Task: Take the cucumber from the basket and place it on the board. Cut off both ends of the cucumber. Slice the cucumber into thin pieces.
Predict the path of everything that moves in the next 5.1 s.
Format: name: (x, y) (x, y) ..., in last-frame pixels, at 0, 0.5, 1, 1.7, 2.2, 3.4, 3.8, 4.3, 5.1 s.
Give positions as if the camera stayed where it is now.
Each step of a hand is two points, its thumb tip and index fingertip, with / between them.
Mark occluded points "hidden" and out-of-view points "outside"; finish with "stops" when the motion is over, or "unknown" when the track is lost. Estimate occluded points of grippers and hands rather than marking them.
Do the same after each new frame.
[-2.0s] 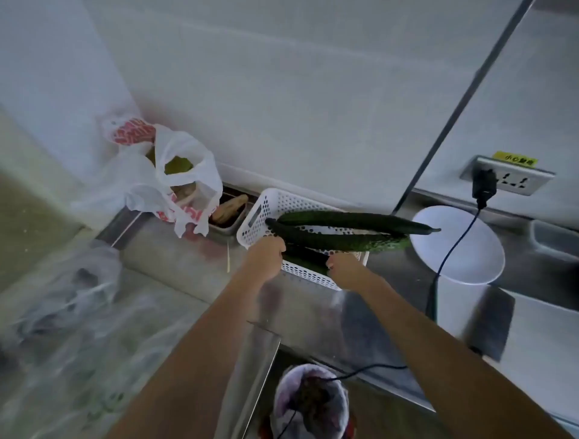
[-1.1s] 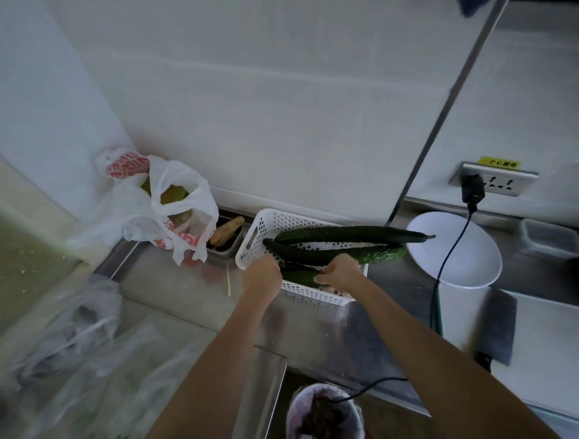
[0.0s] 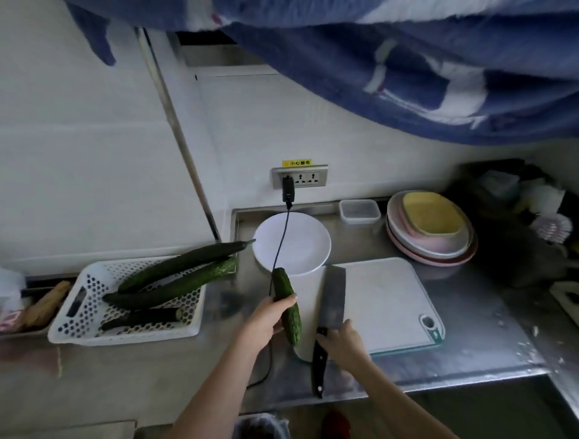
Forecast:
short green cucumber: (287, 306) (313, 297) (345, 299) (344, 299) (354, 299) (353, 298) (350, 299) (362, 306) (352, 299)
black-handled kitchen knife: (327, 322) (351, 314) (398, 295) (398, 298) (402, 297) (390, 286) (380, 295) (404, 287) (391, 295)
left hand: (298, 297)/(297, 299) (321, 294)/(311, 297) (350, 294)/(343, 301) (338, 305)/(368, 283) (353, 320)/(363, 304) (357, 300)/(364, 291) (357, 305)/(362, 294) (355, 292)/(334, 301) (348, 318)/(372, 295)
right hand: (318, 333)/(339, 330) (348, 323)/(353, 327) (399, 303)/(406, 313) (403, 308)/(406, 286) (412, 310)/(413, 315) (402, 303)/(403, 305) (399, 319)/(394, 310) (416, 301)/(415, 303) (396, 310)/(404, 308)

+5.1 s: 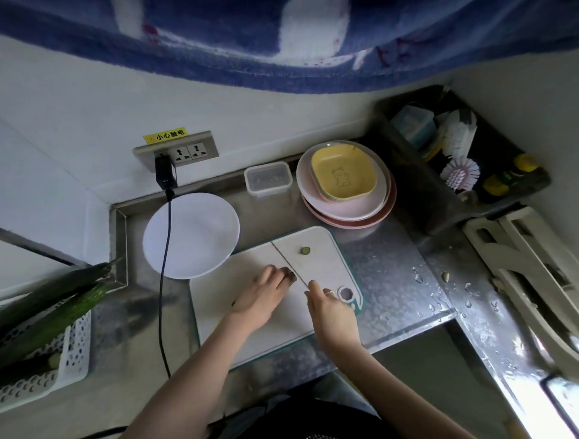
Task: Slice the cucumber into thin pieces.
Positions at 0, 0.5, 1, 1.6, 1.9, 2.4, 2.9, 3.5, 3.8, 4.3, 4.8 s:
left hand: (263, 310)/(286, 280) (272, 294)/(287, 282) (271, 306)/(286, 282) (273, 306)/(287, 280) (272, 306)/(286, 279) (271, 310)/(286, 279) (274, 295)/(284, 279) stops
right hand: (307, 299)/(314, 294) (324, 330)/(313, 300) (320, 308)/(308, 289) stops

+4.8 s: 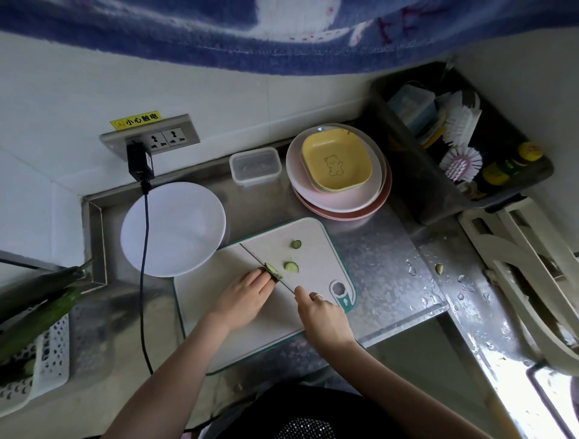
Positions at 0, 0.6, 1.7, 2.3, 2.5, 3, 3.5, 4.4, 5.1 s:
left hand: (261, 293)/(274, 277) (259, 292)/(271, 277) (254, 290)/(268, 278) (254, 289)/(266, 280) (250, 292)/(266, 278) (253, 288)/(266, 277) (255, 292)/(268, 275) (253, 291)/(264, 279) (253, 285)/(265, 279)
right hand: (312, 308)/(302, 297) (311, 307)/(301, 297) (314, 319)/(302, 299) (315, 337)/(304, 313) (313, 311)/(300, 296) (314, 310)/(301, 296) (320, 311)/(305, 294) (315, 309)/(303, 296) (312, 311)/(300, 300)

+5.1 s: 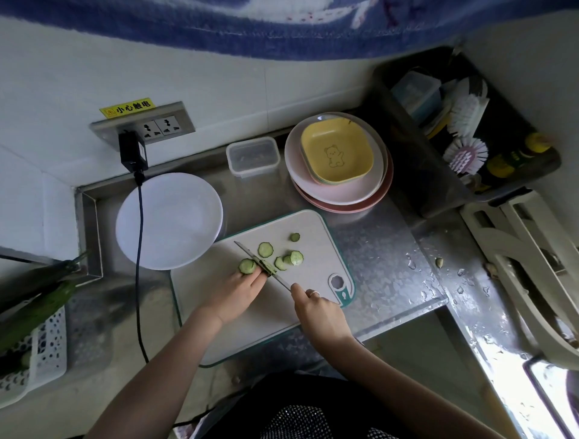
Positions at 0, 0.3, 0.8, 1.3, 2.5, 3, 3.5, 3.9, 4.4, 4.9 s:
short green cucumber: (242, 282) (243, 284) (249, 292) (249, 292) (249, 292) (249, 292) (242, 291) stops
black-handled kitchen knife: (280, 280) (282, 279) (297, 266) (303, 268) (308, 282) (310, 268) (274, 279) stops
left hand: (250, 278)/(263, 273) (247, 286)/(256, 281) (275, 279)/(261, 282) (286, 262)/(277, 261) (289, 255)/(291, 230) (255, 224)/(258, 216) (257, 285)/(269, 274) (256, 283)/(261, 277) stops
right hand: (310, 305)/(298, 294) (314, 306)/(301, 291) (307, 280)/(309, 282) (314, 278)/(317, 281) (330, 309)/(328, 287) (323, 284)/(324, 277) (297, 303)/(290, 291) (302, 310)/(290, 294) (303, 313)/(288, 295) (302, 315)/(287, 296)

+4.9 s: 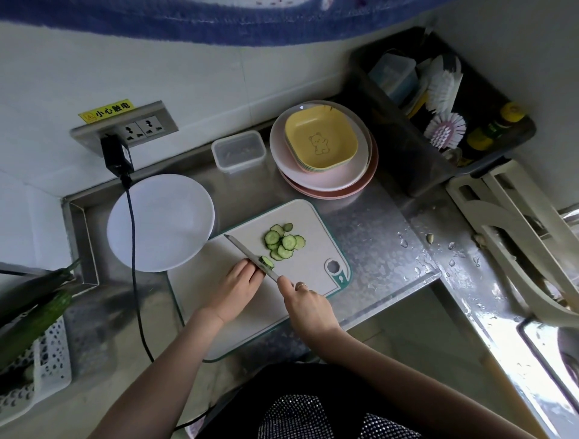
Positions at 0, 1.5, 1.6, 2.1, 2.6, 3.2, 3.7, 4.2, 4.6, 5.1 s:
black-handled kitchen knife: (269, 272) (273, 273) (270, 274) (270, 274) (271, 272) (268, 275) (270, 268) (299, 261) (298, 261) (295, 275)
left hand: (252, 270)/(258, 269) (247, 272)/(254, 273) (248, 273)/(255, 269) (249, 271)/(255, 266) (246, 272)/(252, 272) (243, 277)/(249, 265) (255, 268)/(250, 273) (263, 269)/(256, 266) (289, 260)/(289, 251) (290, 261)/(290, 237)
right hand: (301, 301)/(286, 284) (304, 298)/(290, 283) (302, 299)/(289, 287) (300, 298)/(289, 288) (301, 296)/(288, 280) (296, 298)/(286, 287) (293, 291)/(286, 280) (306, 264)/(310, 277) (307, 273)/(318, 271) (321, 296)/(318, 284)

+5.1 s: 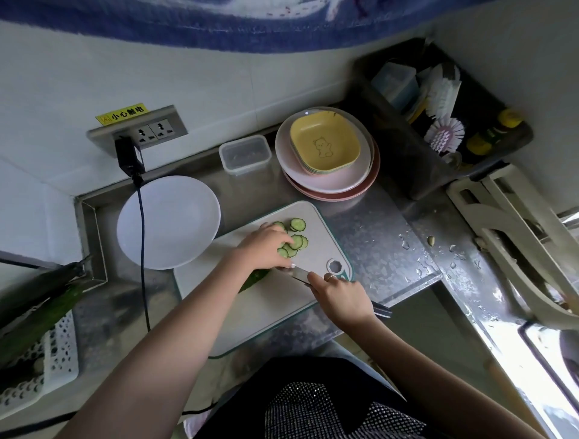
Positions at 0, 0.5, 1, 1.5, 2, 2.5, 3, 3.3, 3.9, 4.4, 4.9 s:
short green cucumber: (251, 279) (251, 279) (238, 283) (238, 282) (242, 282) (240, 281) (241, 281) (238, 282) (239, 282) (242, 282) hidden
black-handled kitchen knife: (298, 274) (308, 260) (269, 276) (269, 275) (274, 275) (271, 278) (272, 276) (269, 279) (269, 277) (280, 269) (299, 269)
left hand: (294, 261)/(294, 237) (247, 233)/(252, 228) (246, 282)/(258, 271) (245, 277)/(255, 272) (245, 287)/(261, 267) (248, 280)/(258, 269) (248, 287)/(258, 270) (248, 279)/(255, 272) (249, 279)/(255, 273) (252, 278)/(257, 267) (289, 259)/(292, 248)
right hand: (323, 296)/(321, 283) (319, 276)/(323, 271) (288, 294)/(286, 281) (297, 299)/(287, 285) (302, 303)/(290, 287) (289, 300)/(289, 294) (302, 303)/(291, 289) (283, 296)/(288, 294) (298, 303)/(287, 290) (289, 283)/(297, 287) (304, 275)/(315, 275)

